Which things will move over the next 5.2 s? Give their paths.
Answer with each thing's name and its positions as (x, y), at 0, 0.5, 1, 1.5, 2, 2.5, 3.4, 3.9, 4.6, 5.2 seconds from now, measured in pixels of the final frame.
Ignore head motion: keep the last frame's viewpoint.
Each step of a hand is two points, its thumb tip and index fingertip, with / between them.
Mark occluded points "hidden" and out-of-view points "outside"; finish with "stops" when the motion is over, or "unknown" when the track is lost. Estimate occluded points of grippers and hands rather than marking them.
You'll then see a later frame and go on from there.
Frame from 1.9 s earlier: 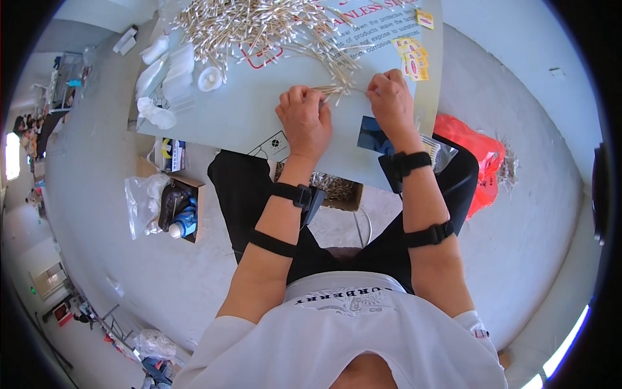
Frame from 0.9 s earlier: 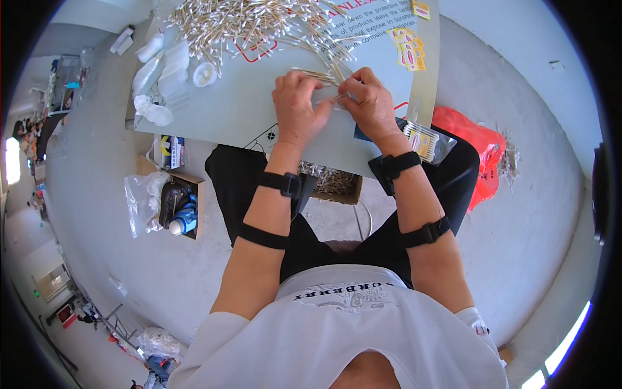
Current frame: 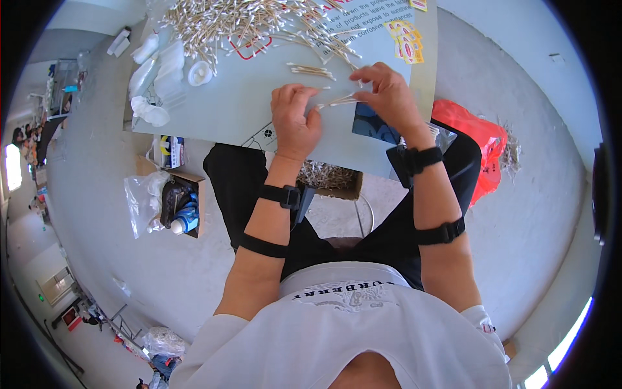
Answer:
bunch of wooden cotton swabs: (311, 71) (315, 71) (315, 71) (316, 73) (319, 89) (338, 103) (348, 93) (341, 106) (341, 106) (352, 107)
left hand: (312, 108)/(317, 93) (305, 87)/(305, 74) (308, 85)/(307, 72) (309, 86)/(308, 74) (306, 98)/(306, 90) (327, 97)/(329, 90) (336, 93)/(339, 87) (327, 80)/(325, 63) (317, 43)/(329, 26) (357, 125)/(348, 84)
right hand: (359, 91)/(358, 81) (350, 117)/(356, 114) (350, 117)/(354, 115) (350, 117)/(354, 115) (347, 113)/(349, 109) (364, 90)/(364, 86) (371, 85)/(373, 86) (351, 64)/(365, 52) (358, 68)/(362, 66) (370, 85)/(372, 80)

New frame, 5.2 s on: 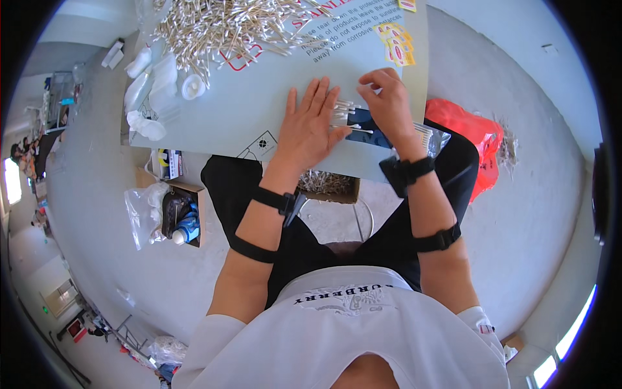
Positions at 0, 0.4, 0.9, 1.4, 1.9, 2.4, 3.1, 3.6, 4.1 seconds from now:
bunch of wooden cotton swabs: (342, 114) (359, 121) (357, 120) (356, 123) (356, 122) (355, 120) (356, 120) (358, 121) (360, 123)
left hand: (348, 131)/(337, 91) (361, 138)/(362, 95) (350, 104)/(336, 73) (357, 145)/(348, 102) (359, 144)/(349, 102) (360, 145)/(346, 99) (361, 143)/(348, 101) (361, 145)/(353, 104) (363, 141)/(355, 101)
right hand: (359, 90)/(360, 85) (385, 113)/(384, 98) (382, 104)/(377, 91) (366, 124)/(366, 118) (367, 125)/(369, 122) (369, 121)/(373, 119) (370, 113)/(373, 112) (372, 98)/(371, 101) (367, 96)/(367, 97)

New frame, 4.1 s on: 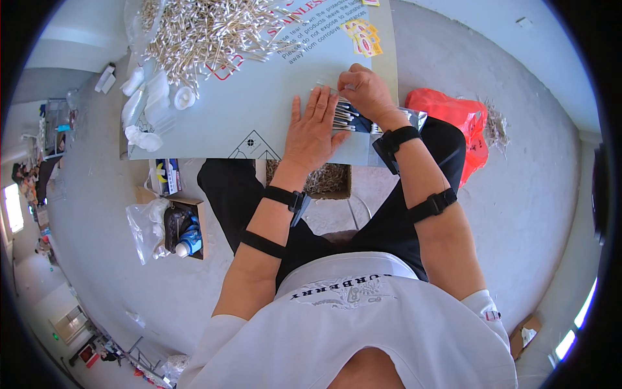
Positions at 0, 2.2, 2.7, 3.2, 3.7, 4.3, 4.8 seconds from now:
right hand: (345, 90)/(344, 91) (357, 119)/(356, 91) (362, 130)/(359, 110) (358, 131)/(359, 127) (358, 127)/(362, 125) (357, 124)/(363, 114) (361, 125)/(359, 105)

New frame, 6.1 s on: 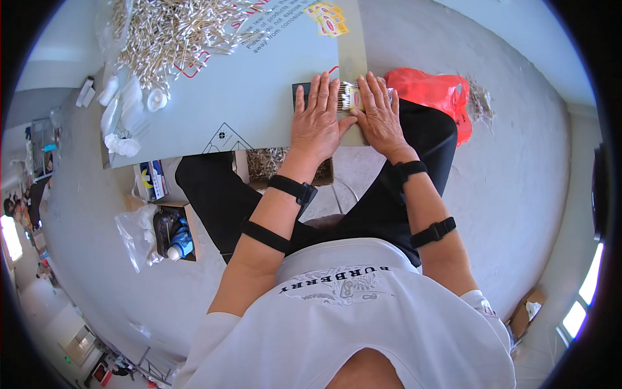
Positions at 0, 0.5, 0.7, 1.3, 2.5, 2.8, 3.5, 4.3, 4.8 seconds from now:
bunch of wooden cotton swabs: (343, 96) (341, 97) (347, 99) (356, 98) hidden hidden hidden hidden hidden
small bunch of wooden cotton swabs: hidden hidden hidden hidden (261, 57) (274, 67) (277, 83) (278, 93) (271, 95)
left hand: (354, 117)/(336, 79) (329, 84)/(318, 60) (333, 82)/(323, 62) (345, 82)/(336, 64) (234, 57)/(226, 38) (260, 80)/(261, 57) (268, 95)/(269, 77) (273, 113)/(266, 87) (227, 56)/(230, 48)
right hand: (352, 111)/(362, 78) (385, 82)/(377, 88) (380, 83)/(368, 86) (377, 85)/(367, 85) (280, 60)/(284, 58) (289, 66)/(291, 66) (289, 92)/(290, 79) (289, 96)/(290, 84) (291, 95)/(296, 84)

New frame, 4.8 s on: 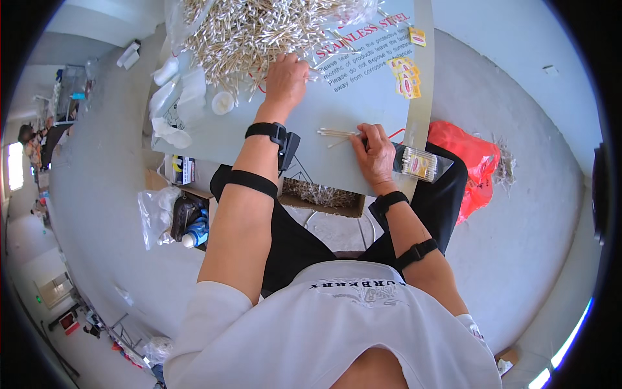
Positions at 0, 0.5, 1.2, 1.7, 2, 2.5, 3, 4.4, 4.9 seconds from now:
single cotton swab: (311, 70) (327, 102) (339, 173) (329, 171) (337, 176) (336, 174) (338, 177) hidden hidden
left hand: (301, 78)/(305, 72) (325, 106)/(323, 104) (336, 180)/(334, 178) (327, 178)/(326, 176) (331, 181)/(332, 178) (332, 181)/(334, 180) (334, 180)/(334, 180) (334, 144)/(338, 125) unknown
right hand: (354, 138)/(361, 130) (359, 135)/(362, 128) (348, 179)/(348, 173) (347, 197)/(348, 184) (342, 182)/(342, 181) (343, 173)/(342, 171) (340, 177)/(340, 180) (353, 174)/(359, 174) (354, 135)/(356, 128)

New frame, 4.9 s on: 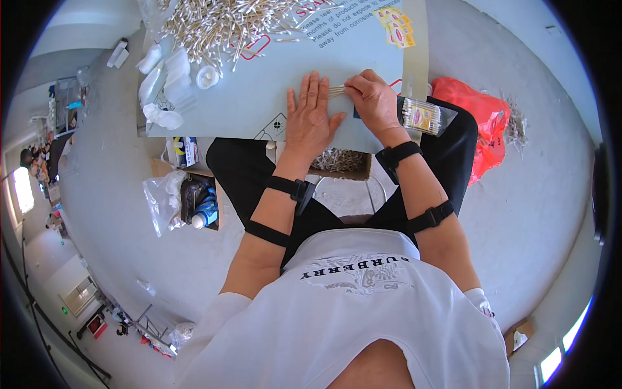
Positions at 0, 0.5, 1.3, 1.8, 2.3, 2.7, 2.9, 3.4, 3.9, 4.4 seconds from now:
single cotton swab: hidden hidden hidden (301, 47) (299, 65) (301, 66) (301, 66) (291, 125) hidden hidden
single cotton swab: hidden hidden hidden hidden (303, 62) (313, 61) (313, 57) (315, 59) (315, 65) (316, 74)
few cotton swabs: hidden hidden hidden hidden hidden hidden hidden hidden (249, 54) (302, 47)
right hand: (348, 91)/(349, 84) (348, 90)/(352, 88) (358, 96)/(365, 97) (310, 46)/(311, 43) (320, 54)/(321, 52) (332, 59)/(332, 55) (332, 57)/(333, 54) (334, 56)/(335, 56) (334, 62)/(335, 63) (335, 70)/(335, 66)

